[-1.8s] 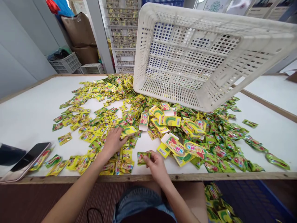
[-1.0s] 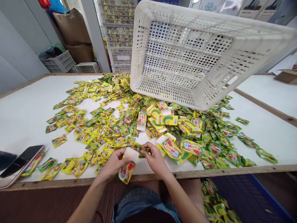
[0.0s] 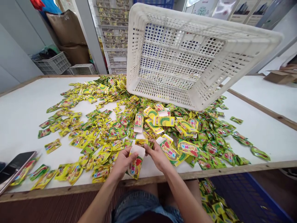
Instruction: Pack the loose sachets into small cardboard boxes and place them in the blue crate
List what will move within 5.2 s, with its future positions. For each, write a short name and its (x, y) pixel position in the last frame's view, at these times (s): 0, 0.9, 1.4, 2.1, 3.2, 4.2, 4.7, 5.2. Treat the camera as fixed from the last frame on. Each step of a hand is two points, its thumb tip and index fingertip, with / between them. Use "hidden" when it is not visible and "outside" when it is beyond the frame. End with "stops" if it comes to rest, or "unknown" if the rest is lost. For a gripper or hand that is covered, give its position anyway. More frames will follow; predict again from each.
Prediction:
small yellow cardboard box: (135, 163) (138, 166) (139, 167) (138, 164) (139, 164) (139, 164) (141, 165) (142, 165)
green and yellow sachets: (145, 144) (142, 150) (141, 153) (139, 153) (138, 151) hidden hidden hidden
left hand: (138, 153)/(141, 148) (149, 161)/(148, 158) (152, 163)/(149, 162) (149, 159)/(148, 159) (145, 153)/(146, 152) (144, 157)/(144, 152) (140, 159)/(139, 155) (141, 157)/(142, 156)
right hand: (146, 144)/(146, 142) (145, 149)/(145, 149) (145, 155)/(139, 151) (143, 152)/(139, 149) (144, 148)/(145, 150) (143, 154)/(142, 157) (146, 156)/(144, 154) (145, 156)/(142, 155)

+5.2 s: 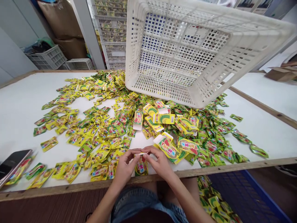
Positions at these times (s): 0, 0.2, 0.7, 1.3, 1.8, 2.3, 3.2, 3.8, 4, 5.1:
small yellow cardboard box: (141, 164) (141, 164) (142, 163) (216, 189) hidden hidden hidden hidden hidden hidden
small yellow cardboard box: (168, 147) (168, 147) (168, 147) (168, 147) (138, 155) (102, 163) (118, 163) (141, 163) stops
green and yellow sachets: hidden hidden hidden hidden hidden (130, 144) (132, 147) (142, 143) (139, 149) hidden
left hand: (140, 156)/(142, 155) (141, 154)/(141, 152) (141, 152)/(141, 151) (157, 149)/(158, 140) (135, 155)/(131, 150) (103, 160)/(95, 151) (124, 156)/(125, 148) (151, 154)/(148, 151) (150, 156)/(148, 153) (138, 155)/(138, 149)
right hand: (145, 155)/(142, 153) (145, 153)/(143, 152) (145, 150)/(144, 152) (212, 180)/(208, 176) (163, 150)/(159, 150) (129, 146)/(132, 141) (131, 149)/(134, 140) (148, 143)/(143, 142) (145, 149)/(139, 149) (145, 152)/(142, 149)

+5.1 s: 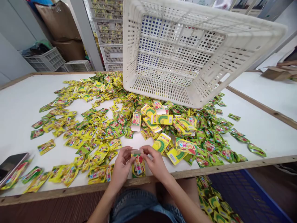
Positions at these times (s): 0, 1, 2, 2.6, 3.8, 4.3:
small yellow cardboard box: (161, 144) (161, 144) (106, 159) (98, 140) (115, 151) (117, 157)
green and yellow sachets: hidden hidden hidden (119, 150) (132, 149) (133, 152)
left hand: (135, 156)/(136, 151) (137, 157)/(138, 155) (108, 161)/(111, 151) (108, 139)/(109, 138) (122, 153)/(120, 147) (122, 154)/(125, 149)
right hand: (143, 154)/(140, 150) (142, 156)/(140, 154) (133, 144)/(131, 142) (118, 153)/(120, 151) (131, 149)/(130, 145) (136, 145)/(134, 147)

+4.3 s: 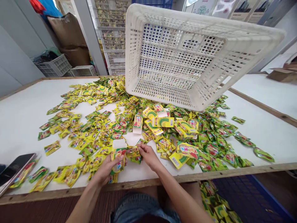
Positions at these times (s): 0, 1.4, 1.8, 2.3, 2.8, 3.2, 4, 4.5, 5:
small yellow cardboard box: (119, 157) (138, 160) (140, 164) (140, 167) (142, 161) (143, 163) (140, 168) (143, 168) hidden
green and yellow sachets: (134, 154) (147, 143) (142, 149) (141, 151) hidden hidden hidden hidden hidden
left hand: (124, 155)/(126, 151) (147, 163)/(145, 165) (151, 168)/(148, 169) (148, 164)/(148, 166) (151, 162)/(152, 160) (144, 161)/(140, 150) (140, 158)/(142, 156) (141, 162)/(144, 160) (144, 163)/(147, 162)
right hand: (137, 147)/(135, 149) (149, 141)/(149, 140) (142, 151)/(138, 146) (144, 151)/(139, 145) (146, 155)/(145, 157) (149, 157)/(151, 152) (144, 157)/(142, 157) (145, 162)/(142, 159) (201, 160)/(195, 148)

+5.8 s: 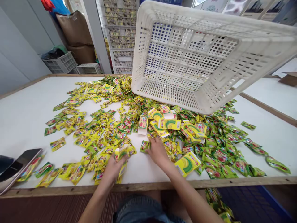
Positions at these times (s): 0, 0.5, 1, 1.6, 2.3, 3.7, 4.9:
small yellow cardboard box: (121, 159) (124, 160) (131, 158) (134, 163) (150, 170) stops
green sachet: (145, 146) (151, 145) (148, 151) (156, 143) (157, 150) (153, 158) hidden
yellow sachet: (130, 150) (130, 150) (144, 158) (152, 148) (151, 153) (151, 163) hidden
left hand: (129, 154)/(129, 152) (131, 154)/(135, 149) (139, 160)/(140, 152) (143, 160)/(143, 159) (160, 168)/(159, 160) (162, 175)/(159, 176) (156, 169)/(155, 158)
right hand: (148, 149)/(149, 142) (150, 146)/(150, 145) (145, 154)/(146, 155) (152, 146)/(151, 144) (155, 147)/(153, 147) (154, 161)/(152, 159) (151, 164)/(152, 166)

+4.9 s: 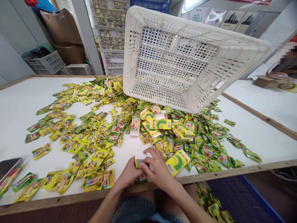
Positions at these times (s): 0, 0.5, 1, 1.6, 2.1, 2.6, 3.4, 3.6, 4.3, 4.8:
small yellow cardboard box: (141, 170) (141, 171) (141, 171) (141, 171) (211, 189) hidden hidden hidden hidden hidden
small yellow cardboard box: (177, 162) (177, 162) (177, 162) (177, 162) (177, 162) (162, 165) (107, 167) (120, 168) (127, 171) (133, 168)
green and yellow sachets: hidden hidden hidden hidden hidden hidden (127, 156) (140, 165) (145, 158) (144, 162)
left hand: (148, 169)/(147, 159) (142, 160)/(145, 162) (140, 160)/(142, 158) (140, 160)/(142, 158) (140, 162)/(142, 160) (160, 177)/(157, 155) (117, 161)/(116, 156) (129, 163)/(129, 158) (134, 164)/(136, 161) (140, 168)/(141, 160)
right hand: (143, 164)/(144, 166) (147, 160)/(144, 159) (146, 160)/(143, 156) (145, 159)/(144, 160) (198, 172)/(197, 173) (169, 161)/(173, 166) (130, 163)/(127, 156) (146, 162)/(147, 157) (152, 155)/(153, 157) (145, 155)/(146, 160)

